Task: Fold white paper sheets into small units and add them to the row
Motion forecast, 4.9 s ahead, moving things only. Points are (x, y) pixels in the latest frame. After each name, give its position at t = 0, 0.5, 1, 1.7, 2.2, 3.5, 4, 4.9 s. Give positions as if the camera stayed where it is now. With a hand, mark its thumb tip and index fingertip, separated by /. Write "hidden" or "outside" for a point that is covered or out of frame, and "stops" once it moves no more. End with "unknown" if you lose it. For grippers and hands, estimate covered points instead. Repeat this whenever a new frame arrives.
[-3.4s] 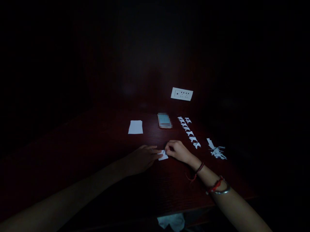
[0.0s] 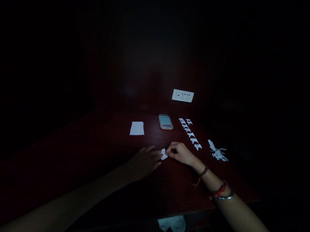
small folded white paper: (164, 154) (164, 154) (164, 154) (163, 154) (164, 153) (162, 152) (161, 151) (156, 154)
left hand: (160, 163)/(164, 157) (160, 163)/(167, 157) (160, 163)/(166, 157) (158, 161)/(166, 155) (156, 161)/(166, 155) (154, 160)/(164, 155) (153, 159)/(162, 154) (159, 154)/(156, 150)
right hand: (168, 154)/(166, 154) (168, 154)/(166, 149) (168, 152)/(167, 154) (169, 156)/(167, 159) (171, 156)/(167, 158) (173, 156)/(168, 154) (172, 155)/(169, 155) (161, 157)/(162, 153)

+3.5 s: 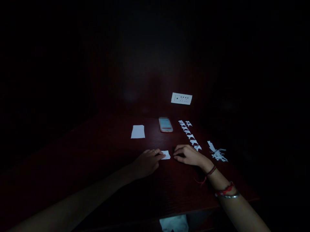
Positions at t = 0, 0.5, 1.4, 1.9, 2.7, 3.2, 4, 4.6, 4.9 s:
small folded white paper: (165, 155) (164, 154) (159, 156) (163, 150) (163, 154) (163, 158) (166, 160) stops
left hand: (157, 162)/(167, 157) (157, 162)/(165, 157) (162, 157)/(159, 153) (161, 150)/(162, 151) (160, 155)/(162, 152) (158, 158)/(164, 156) (154, 164)/(167, 162) (155, 166)/(170, 163) (156, 166)/(171, 164)
right hand: (175, 158)/(171, 156) (174, 157)/(172, 158) (165, 159)/(164, 155) (171, 152)/(169, 153) (170, 153)/(169, 152) (169, 157)/(166, 155) (172, 159)/(167, 160) (172, 157)/(170, 160) (171, 158)/(171, 159)

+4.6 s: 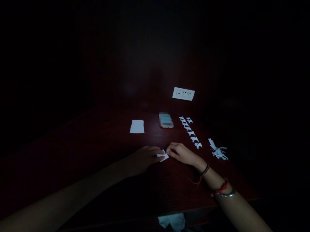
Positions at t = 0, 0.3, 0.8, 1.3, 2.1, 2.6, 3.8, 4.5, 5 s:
left hand: (152, 161)/(167, 159) (152, 161)/(168, 159) (156, 162)/(168, 160) (155, 161)/(165, 158) (156, 161)/(166, 159) (153, 161)/(166, 159) (151, 159)/(165, 157) (149, 158)/(165, 158) (149, 157)/(163, 153)

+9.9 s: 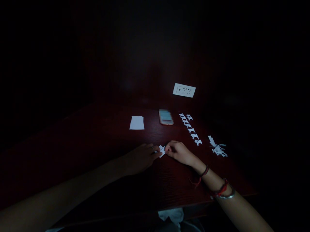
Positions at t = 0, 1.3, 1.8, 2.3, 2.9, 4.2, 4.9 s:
left hand: (153, 160)/(164, 154) (153, 158)/(164, 154) (152, 158)/(163, 154) (153, 153)/(161, 147) (154, 149)/(160, 144) (156, 159)/(164, 155) (156, 159)/(165, 156)
right hand: (168, 152)/(166, 153) (168, 155)/(165, 154) (169, 156)/(163, 156) (169, 154)/(164, 152) (166, 154)/(161, 148) (169, 159)/(164, 156) (169, 154)/(167, 156)

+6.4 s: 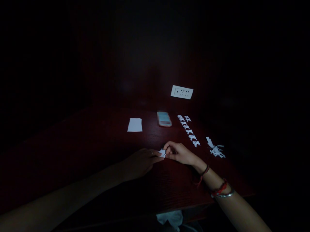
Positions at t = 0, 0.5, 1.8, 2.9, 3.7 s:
right hand: (167, 157)/(164, 151) (168, 156)/(166, 151) (170, 158)/(161, 160) (171, 156)/(163, 152) (166, 155)/(163, 157)

